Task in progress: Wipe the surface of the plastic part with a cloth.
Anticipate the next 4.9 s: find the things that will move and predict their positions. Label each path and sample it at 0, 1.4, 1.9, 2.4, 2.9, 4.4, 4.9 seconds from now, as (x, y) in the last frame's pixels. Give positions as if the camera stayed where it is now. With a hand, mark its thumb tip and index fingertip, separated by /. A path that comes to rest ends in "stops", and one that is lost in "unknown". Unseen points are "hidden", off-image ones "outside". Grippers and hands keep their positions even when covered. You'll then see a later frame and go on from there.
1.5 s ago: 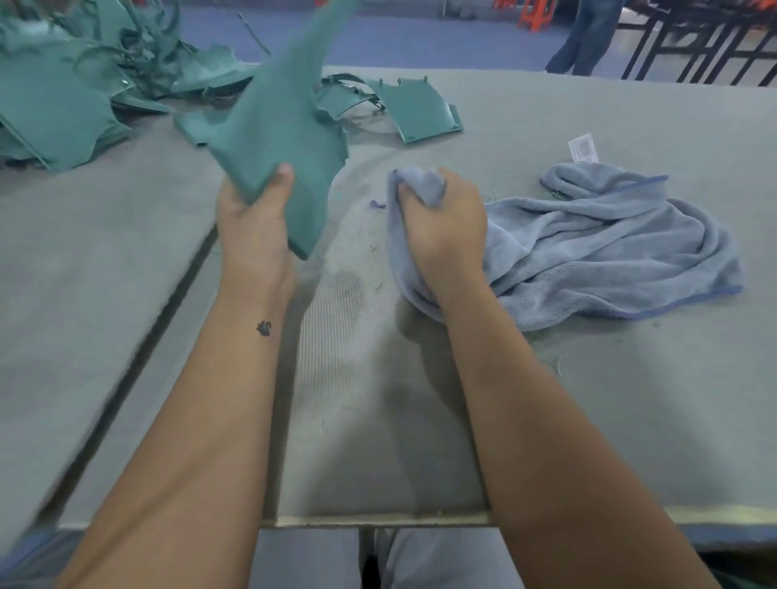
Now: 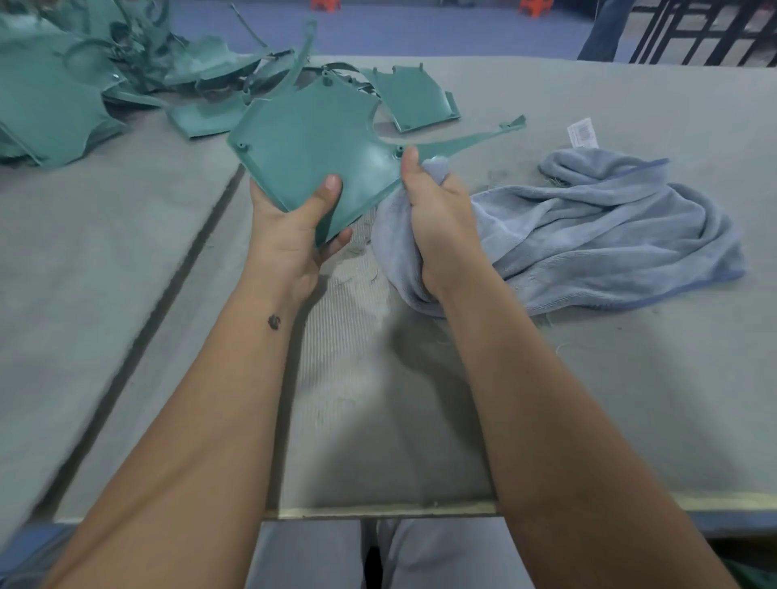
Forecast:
green plastic part with long arm: (318, 152) (281, 146) (264, 139) (262, 143) (284, 131) (310, 184) (317, 173)
light blue cloth: (583, 237) (583, 234) (586, 235) (583, 234) (571, 238) (587, 236) (562, 240)
left hand: (334, 177)/(292, 162) (341, 167)/(365, 165) (309, 170)/(319, 169) (302, 171)/(311, 165) (335, 167)/(342, 158) (312, 186)/(314, 173) (329, 191)/(339, 181)
right hand: (401, 160)/(383, 185) (409, 172)/(398, 195) (449, 147)/(440, 187) (452, 145)/(440, 181) (388, 172)/(385, 196) (481, 153)/(477, 169) (350, 227)/(342, 223)

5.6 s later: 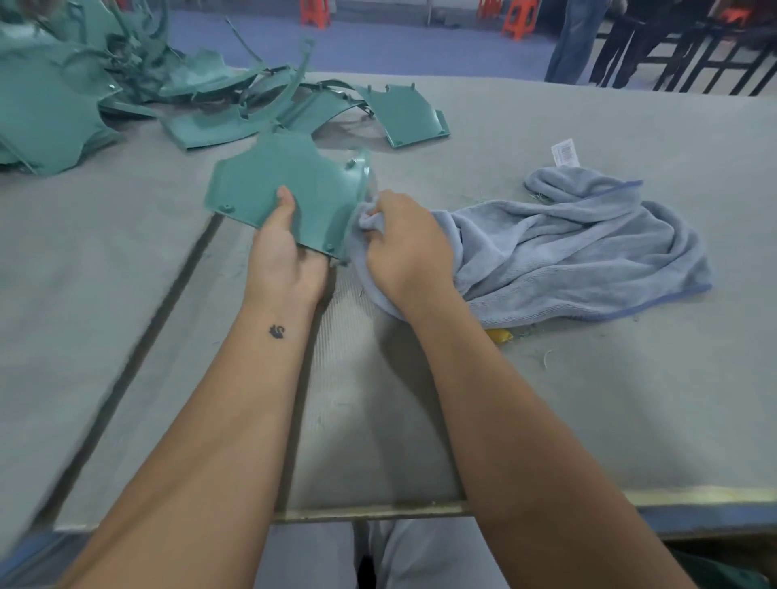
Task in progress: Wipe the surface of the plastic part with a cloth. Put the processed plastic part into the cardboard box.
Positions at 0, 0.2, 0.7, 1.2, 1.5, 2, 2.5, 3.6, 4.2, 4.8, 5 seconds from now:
green plastic part with long arm: (294, 188) (280, 170) (402, 231) (359, 211) (504, 190) outside outside hidden hidden hidden hidden
light blue cloth: (552, 253) (549, 251) (569, 271) (569, 271) (569, 271) (569, 271) (569, 271) (569, 271) (543, 254) (582, 224) (582, 224)
yellow-handled scraper knife: (498, 335) (498, 335) (498, 335) (498, 335) (498, 335) (498, 335) (498, 335) (498, 335) (498, 335) (498, 335) (465, 319)
left hand: (289, 189)/(310, 180) (278, 180)/(298, 165) (380, 258)/(404, 218) (323, 204)/(328, 202) (474, 201)/(452, 178) outside outside (479, 244)/(504, 234) (338, 206)/(332, 228) (340, 226)/(356, 220) (337, 230)/(357, 227)
right hand: (374, 226)/(369, 232) (384, 204)/(382, 204) (439, 217)/(442, 214) (457, 192)/(458, 196) (639, 211)/(630, 206) outside outside (506, 177)/(489, 186) (357, 260)/(384, 218) (464, 257)/(488, 257) (449, 329)/(474, 300)

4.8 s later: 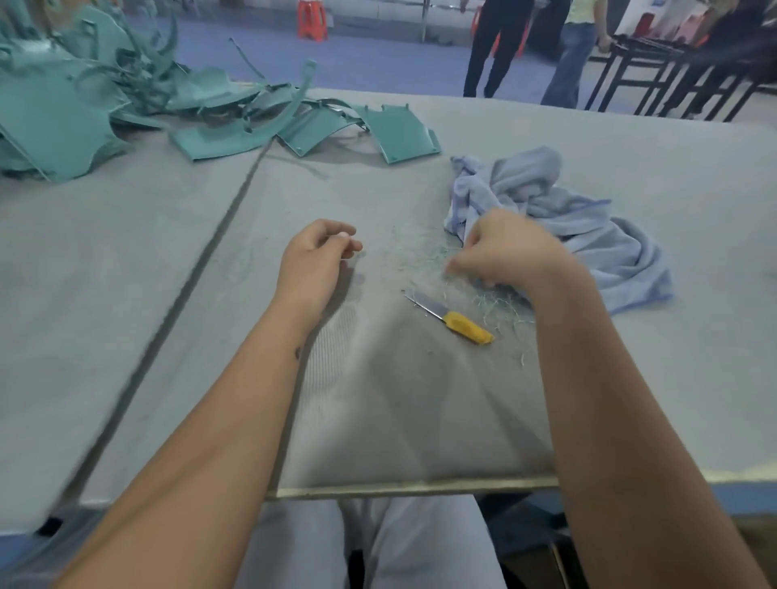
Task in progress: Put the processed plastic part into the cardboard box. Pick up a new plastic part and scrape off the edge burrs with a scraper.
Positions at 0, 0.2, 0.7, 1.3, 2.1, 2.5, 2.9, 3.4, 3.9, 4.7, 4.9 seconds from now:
yellow-handled scraper knife: (452, 319) (454, 320) (415, 198) (377, 166) (419, 160) (451, 156) (434, 207) (452, 186) (398, 200) (359, 238) (354, 243)
green plastic part with long arm: (401, 134) (401, 134) (401, 134) (398, 123) (373, 139) (414, 153) (375, 215) (401, 204) (371, 231) (361, 175) (357, 171)
green plastic part with long arm: (313, 129) (313, 129) (313, 129) (313, 129) (227, 137) (216, 165) stops
green plastic part with long arm: (225, 140) (225, 140) (225, 140) (225, 140) (155, 147) (146, 156) stops
left hand: (340, 236)/(355, 231) (337, 240)/(355, 238) (324, 214)/(345, 206) (327, 154)/(326, 152) (212, 191)/(197, 181) (272, 184)/(289, 178) (350, 228)/(347, 213) (355, 208)/(367, 196) (366, 235)/(378, 216) (337, 212)/(343, 194) (332, 212)/(344, 197)
right hand: (452, 267)/(474, 268) (439, 332)/(461, 306) (414, 194)/(416, 197) (383, 159)/(382, 159) (416, 173)/(406, 169) (453, 157)/(435, 169) (420, 215)/(405, 213) (444, 192)/(427, 208) (396, 200)/(378, 214) (357, 235)/(351, 251) (356, 240)/(348, 253)

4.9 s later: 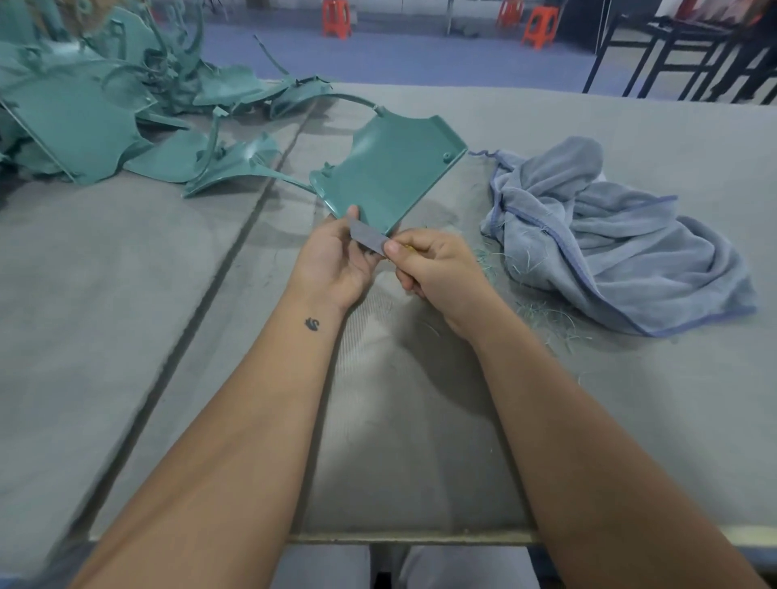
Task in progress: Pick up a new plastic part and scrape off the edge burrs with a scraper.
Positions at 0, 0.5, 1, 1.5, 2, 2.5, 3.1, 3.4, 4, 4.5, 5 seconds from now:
yellow-handled scraper knife: (381, 245) (394, 238) (398, 234) (404, 228) (478, 208) (475, 211) (447, 216) (432, 221) (447, 224) (451, 214) (434, 215)
green plastic part with long arm: (388, 168) (392, 167) (395, 164) (393, 171) (367, 182) (371, 188) (366, 185) stops
left hand: (360, 213)/(373, 197) (364, 207)/(371, 192) (367, 206)/(375, 189) (366, 214)/(376, 194) (336, 205)/(343, 193) (362, 210)/(358, 194) (357, 207)/(357, 193) stops
right hand: (387, 244)/(378, 259) (399, 239)/(389, 253) (408, 236)/(395, 246) (420, 228)/(410, 239) (483, 200)/(457, 210) (458, 213)/(459, 208) (449, 217)/(436, 240) (433, 226)/(429, 251) (454, 215)/(437, 230) (455, 213)/(440, 229) (439, 222)/(428, 242)

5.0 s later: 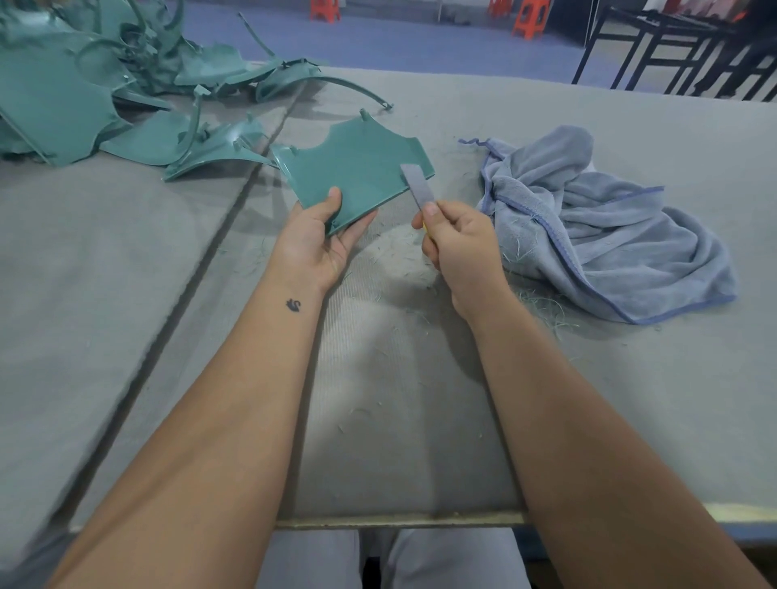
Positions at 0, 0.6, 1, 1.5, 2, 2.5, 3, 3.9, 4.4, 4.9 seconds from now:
yellow-handled scraper knife: (425, 202) (404, 210) (417, 197) (405, 201) (407, 206) (391, 216) (439, 199) (389, 235) (488, 176) (482, 172)
green plastic part with long arm: (354, 166) (362, 163) (367, 164) (368, 166) (367, 166) (369, 164) (357, 167) (358, 167) (379, 187) (371, 197)
left hand: (343, 192)/(344, 176) (351, 192)/(357, 180) (354, 193)/(364, 183) (354, 195)/(364, 187) (353, 194)/(362, 187) (354, 195)/(366, 185) (355, 195)/(362, 183) (351, 196)/(360, 182) (361, 192)/(354, 174) (318, 226)/(360, 197)
right hand: (430, 209)/(419, 228) (412, 216)/(406, 236) (418, 208)/(406, 222) (409, 214)/(400, 227) (412, 217)/(403, 232) (397, 226)/(392, 243) (438, 206)/(428, 226) (398, 237)/(401, 260) (475, 185)/(465, 185) (470, 181)/(458, 177)

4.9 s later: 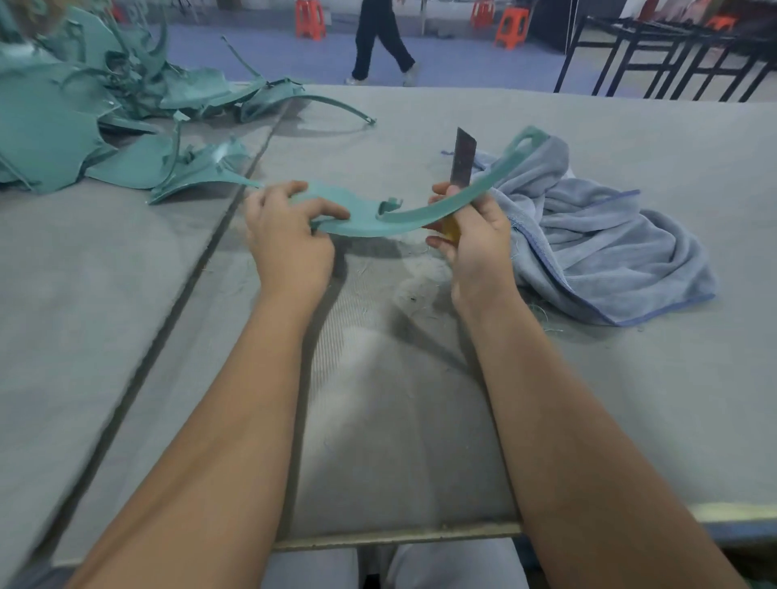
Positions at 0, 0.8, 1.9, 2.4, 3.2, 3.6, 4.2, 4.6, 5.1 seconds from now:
yellow-handled scraper knife: (459, 185) (404, 202) (472, 197) (459, 191) (397, 226) (392, 231) (411, 214) (393, 238) (399, 225)
green plastic part with long arm: (352, 213) (372, 190) (424, 199) (411, 182) (405, 150) (430, 168) (432, 180) (429, 160) (442, 172)
left hand: (302, 242)/(343, 212) (361, 205)/(372, 182) (399, 220)/(411, 241) (391, 231)/(401, 215) (351, 188)/(381, 214) (412, 242)/(409, 216) (401, 236)/(411, 227) (389, 203)/(381, 218) (385, 246)/(407, 241)
right hand: (448, 193)/(435, 190) (391, 215)/(369, 213) (464, 199)/(457, 195) (448, 200)/(433, 191) (400, 214)/(393, 239) (398, 220)/(406, 251) (417, 207)/(417, 237) (395, 218)/(404, 251) (404, 214)/(403, 247)

